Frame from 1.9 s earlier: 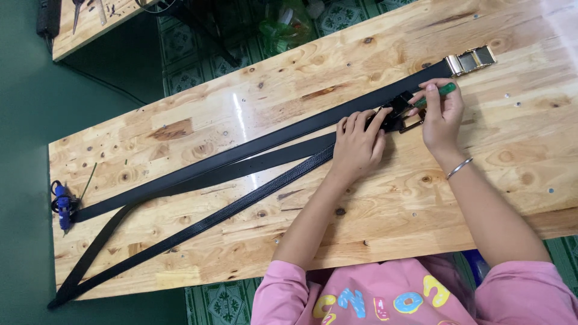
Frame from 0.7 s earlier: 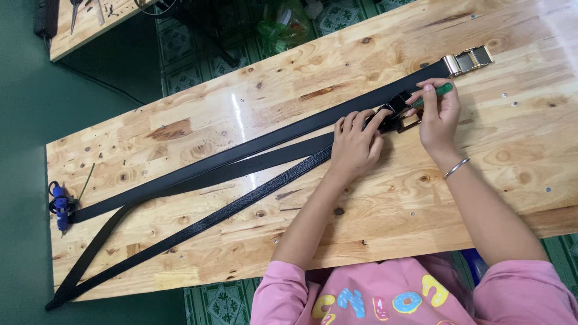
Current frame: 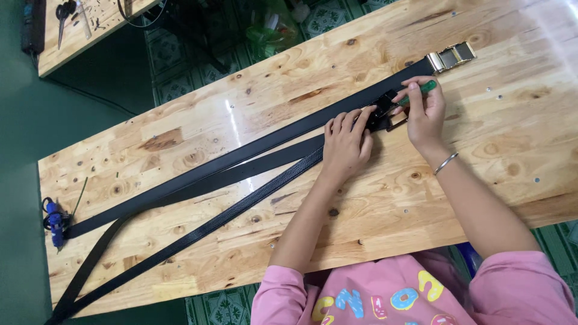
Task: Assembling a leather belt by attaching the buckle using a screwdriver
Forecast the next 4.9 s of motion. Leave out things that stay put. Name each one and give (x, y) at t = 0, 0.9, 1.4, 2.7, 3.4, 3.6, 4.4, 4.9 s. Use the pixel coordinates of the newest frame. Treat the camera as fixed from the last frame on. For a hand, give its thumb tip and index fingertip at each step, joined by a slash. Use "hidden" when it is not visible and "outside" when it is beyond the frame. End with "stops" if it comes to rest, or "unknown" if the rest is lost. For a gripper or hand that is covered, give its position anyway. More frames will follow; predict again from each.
green-handled screwdriver: (407, 98) (409, 98) (410, 94) (406, 93) (392, 110) (393, 111) (398, 105) (406, 103)
left hand: (367, 131)/(373, 107) (381, 144)/(381, 128) (380, 139)/(383, 127) (367, 134)/(363, 112) stops
right hand: (414, 83)/(407, 84) (416, 82)/(408, 84) (418, 82)/(410, 82) (406, 90)/(399, 88) (388, 111)/(380, 108) (388, 110)/(379, 108) (395, 103)/(387, 98) (406, 96)/(398, 93)

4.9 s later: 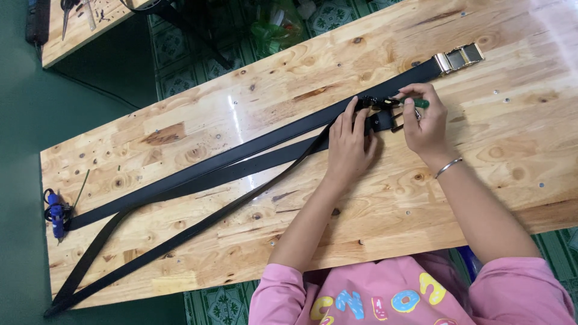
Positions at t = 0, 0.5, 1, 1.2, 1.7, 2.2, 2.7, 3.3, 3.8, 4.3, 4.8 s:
green-handled screwdriver: (411, 103) (409, 107) (404, 109) (418, 97) (408, 100) (401, 91) (406, 91) (413, 86) (403, 104) (423, 84) (430, 79)
left hand: (370, 133)/(368, 109) (371, 133)/(366, 107) (371, 133)/(366, 102) (370, 132)/(366, 102) (370, 131)/(366, 102) (371, 132)/(369, 111) (371, 130)/(374, 117) (373, 133)/(378, 120) (374, 132)/(377, 114) (366, 129)/(360, 102) (358, 127)/(342, 98)
right hand: (411, 96)/(403, 93) (415, 97)/(405, 96) (410, 99)/(402, 98) (418, 91)/(409, 87) (407, 95)/(401, 90) (410, 87)/(406, 83) (421, 82)/(415, 82) (422, 82)/(416, 81) (397, 99)/(388, 102) (420, 85)/(427, 79) (427, 80)/(440, 73)

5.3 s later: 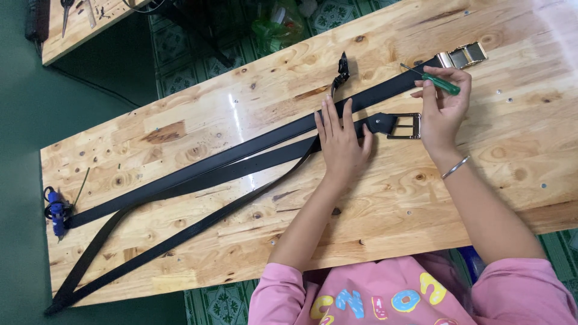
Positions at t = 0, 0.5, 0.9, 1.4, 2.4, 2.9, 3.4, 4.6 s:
green-handled screwdriver: (432, 79) (429, 79) (428, 79) (420, 82) (371, 119) (422, 81) (417, 87) (442, 91)
left hand: (365, 126)/(349, 100) (365, 126)/(351, 100) (366, 129)/(356, 105) (368, 133)/(361, 108) (377, 139)/(366, 115) (381, 132)/(368, 112) (357, 112)/(356, 98) (378, 132)/(367, 110)
right hand: (428, 80)/(442, 73) (426, 79)/(439, 73) (425, 80)/(438, 73) (416, 84)/(428, 75) (375, 121)/(357, 117) (417, 89)/(414, 75) (417, 91)/(420, 77) (434, 80)/(428, 75)

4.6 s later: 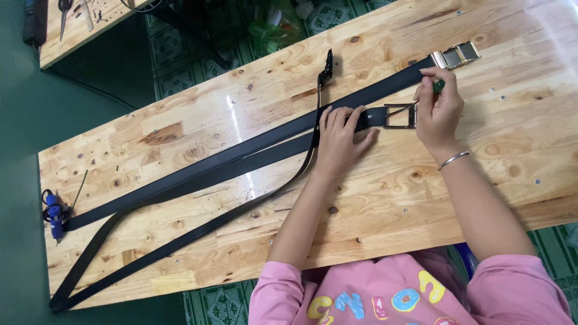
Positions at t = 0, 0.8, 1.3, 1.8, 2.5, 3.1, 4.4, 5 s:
green-handled screwdriver: (435, 88) (422, 94) (424, 93) (422, 98) (392, 112) stops
left hand: (374, 131)/(363, 109) (376, 132)/(365, 115) (376, 132)/(367, 114) (376, 132)/(367, 115) (376, 132)/(366, 115) (375, 133)/(371, 122) stops
right hand: (427, 78)/(422, 73) (414, 85)/(411, 72) (412, 84)/(408, 78) (410, 90)/(414, 80) (385, 106)/(383, 97) (391, 104)/(389, 96) (390, 105)/(386, 100) (384, 107)/(383, 100)

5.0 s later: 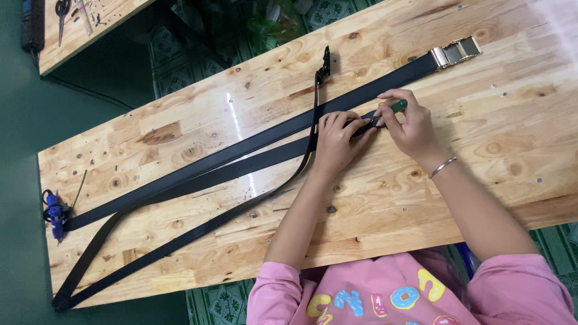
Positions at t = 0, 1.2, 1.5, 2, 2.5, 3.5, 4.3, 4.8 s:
green-handled screwdriver: (390, 111) (383, 100) (385, 98) (383, 103) (385, 101) (385, 111) (385, 105) (389, 106)
left hand: (372, 129)/(367, 121) (373, 128)/(368, 117) (376, 130)/(367, 107) (373, 129)/(365, 109) stops
right hand: (383, 105)/(382, 98) (380, 103)/(385, 83) (382, 100)/(389, 81) (378, 105)/(392, 87) (386, 100)/(387, 83) (380, 105)/(385, 97) (387, 101)/(387, 89) (384, 100)/(389, 86)

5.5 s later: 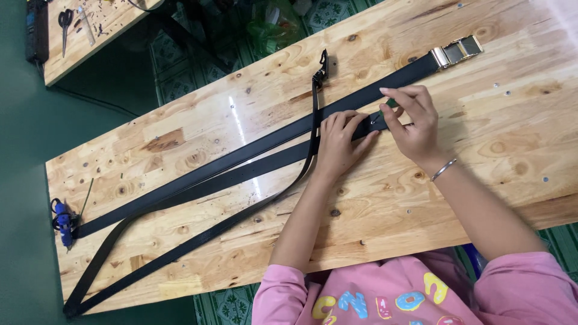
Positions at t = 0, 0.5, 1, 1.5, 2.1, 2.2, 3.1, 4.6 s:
green-handled screwdriver: (386, 108) (384, 105) (378, 112) (381, 114) (381, 109) (381, 111) (386, 106) (394, 94)
black leather belt with pin buckle: (219, 182) (219, 183) (219, 182) (218, 183) (218, 182) (217, 182) (218, 182) (219, 163)
right hand: (382, 103)/(384, 91) (388, 100)/(389, 86) (373, 112)/(373, 100) (373, 112)/(375, 99) (374, 111)/(378, 93) (372, 112)/(379, 97) (385, 104)/(381, 86) (390, 95)/(389, 73)

